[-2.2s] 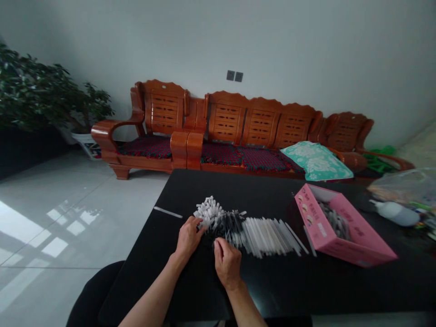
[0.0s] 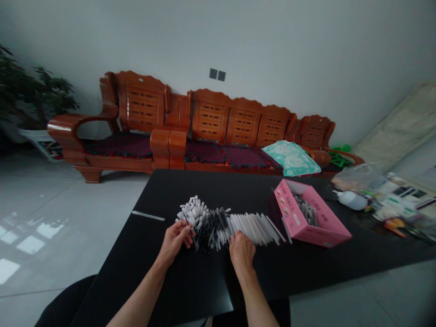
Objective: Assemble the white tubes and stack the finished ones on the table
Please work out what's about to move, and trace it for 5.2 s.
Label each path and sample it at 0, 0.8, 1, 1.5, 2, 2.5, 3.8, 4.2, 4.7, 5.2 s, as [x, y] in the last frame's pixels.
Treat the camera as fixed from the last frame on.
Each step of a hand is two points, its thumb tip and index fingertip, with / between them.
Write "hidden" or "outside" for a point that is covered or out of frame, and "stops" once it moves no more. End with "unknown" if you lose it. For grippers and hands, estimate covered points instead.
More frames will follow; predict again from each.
translucent white pen tube: hidden hidden hidden [222, 217] [223, 213] [222, 214] [208, 227] [204, 229] [211, 228] [205, 236]
thin black pen refill: hidden hidden hidden [192, 240] [199, 231] [200, 231] hidden hidden hidden hidden
left hand: [192, 226]/[192, 227] [191, 226]/[191, 228] [192, 226]/[192, 228] [196, 232]/[199, 234] [197, 234]/[200, 237] [196, 234]/[200, 236] [193, 232]/[195, 221] [186, 226]/[189, 220] [182, 245]/[184, 240] [184, 234]/[186, 231]
right hand: [235, 236]/[235, 239] [233, 223]/[229, 223] [232, 220]/[229, 221] [225, 213]/[224, 218] [225, 211]/[225, 215] [223, 212]/[223, 215] [209, 227]/[208, 228] [210, 231]/[210, 229] [216, 236]/[215, 229] [212, 239]/[209, 237]

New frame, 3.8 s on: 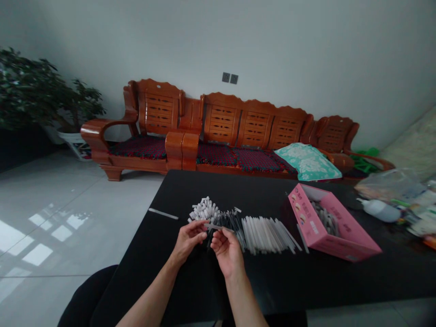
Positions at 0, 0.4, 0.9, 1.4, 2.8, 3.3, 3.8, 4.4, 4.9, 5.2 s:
translucent white pen tube: [221, 228] [216, 230] [223, 230] [217, 237] [213, 238] [213, 239] [213, 238] stops
left hand: [206, 232]/[207, 222] [199, 226]/[202, 220] [195, 244]/[197, 240] [197, 233]/[199, 230] [197, 232]/[200, 229] [195, 228]/[195, 228] stops
right hand: [222, 228]/[220, 230] [222, 232]/[222, 230] [228, 238]/[227, 231] [224, 241]/[221, 239] [220, 240]/[217, 240] [219, 240]/[216, 239] [219, 240]/[216, 240] [218, 237]/[215, 236] stops

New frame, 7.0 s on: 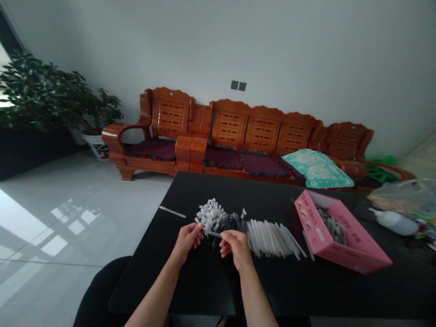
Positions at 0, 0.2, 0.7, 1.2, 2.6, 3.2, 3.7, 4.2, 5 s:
translucent white pen tube: [219, 235] [220, 236] [222, 231] [224, 232] [226, 249] [213, 244] [213, 243] [214, 239] [178, 221]
small white pen cap: hidden hidden hidden hidden hidden [205, 224] [207, 228] [210, 232] hidden
left hand: [204, 225]/[203, 232] [205, 228]/[204, 232] [207, 229]/[204, 238] [209, 231]/[206, 241] [207, 227]/[206, 223] [206, 227]/[207, 222] [208, 225]/[209, 225] [210, 226]/[212, 227] unknown
right hand: [222, 232]/[220, 236] [222, 233]/[221, 239] [226, 230]/[224, 228] [227, 228]/[223, 228] [226, 236]/[219, 242] [212, 241]/[211, 256] [213, 240]/[211, 253] [216, 237]/[212, 252] [228, 239]/[222, 244]

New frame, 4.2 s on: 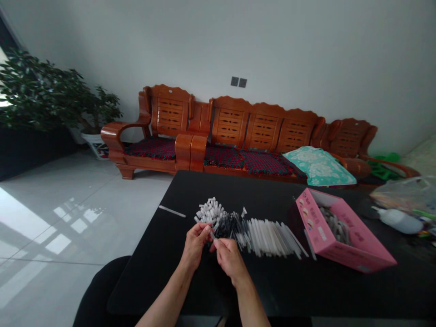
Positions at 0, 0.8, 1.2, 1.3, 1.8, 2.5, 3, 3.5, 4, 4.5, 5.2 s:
translucent white pen tube: [214, 239] [178, 220] [167, 215] stops
right hand: [216, 237]/[212, 252] [228, 239]/[222, 243] [228, 242]/[223, 246] [233, 240]/[228, 244] [246, 235]/[244, 234] [243, 235]/[242, 239] [258, 237]/[259, 237] [257, 235]/[258, 237] [259, 233]/[258, 233] [244, 222]/[243, 225] [246, 216]/[245, 220]

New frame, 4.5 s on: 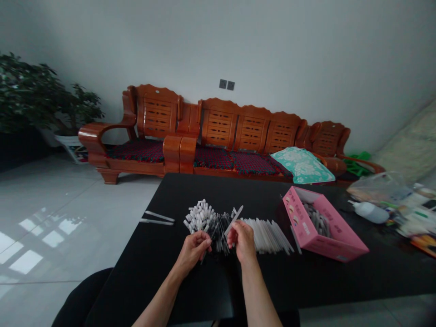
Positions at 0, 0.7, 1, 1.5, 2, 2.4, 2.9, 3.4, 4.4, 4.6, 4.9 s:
translucent white pen tube: [234, 221] [236, 215] [230, 221] [216, 230] [220, 228] [214, 235] [226, 226] [206, 237] stops
thin black pen refill: [205, 252] [211, 248] [214, 238] hidden hidden hidden hidden hidden hidden hidden hidden
left hand: [211, 239]/[209, 243] [216, 241]/[214, 246] [216, 235]/[214, 240] [190, 216]/[205, 214] [206, 226]/[205, 224] [200, 218]/[200, 220] [194, 250]/[198, 246] [190, 230]/[191, 226] [192, 226]/[194, 222] stops
right hand: [233, 222]/[232, 226] [235, 217]/[234, 220] [228, 222]/[227, 226] [215, 231]/[213, 239] [220, 230]/[217, 234] [215, 237]/[215, 228] [226, 235]/[224, 227] [212, 243]/[207, 234] stops

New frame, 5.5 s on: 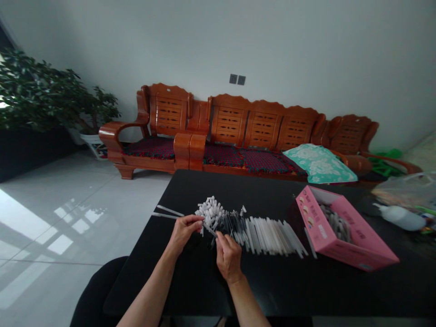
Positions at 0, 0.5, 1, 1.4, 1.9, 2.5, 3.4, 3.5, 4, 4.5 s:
translucent white pen tube: [214, 233] [214, 233] [215, 233] [214, 233] [215, 233] [215, 233] [215, 233] [214, 234] [220, 226] [223, 236]
left hand: [203, 222]/[204, 219] [204, 220]/[204, 212] [204, 217]/[206, 218] [205, 218]/[205, 218] [204, 217]/[205, 216] [203, 215]/[202, 223] [205, 218]/[203, 224] [205, 218]/[203, 224] [202, 220]/[201, 224] [202, 230]/[199, 232]
right hand: [220, 241]/[215, 231] [220, 241]/[215, 232] [220, 240]/[216, 232] [221, 241]/[216, 232] [221, 241]/[216, 232] [221, 241]/[215, 232] [220, 241]/[215, 234] [220, 241]/[215, 234] [226, 226]/[225, 224] [228, 225]/[227, 230]

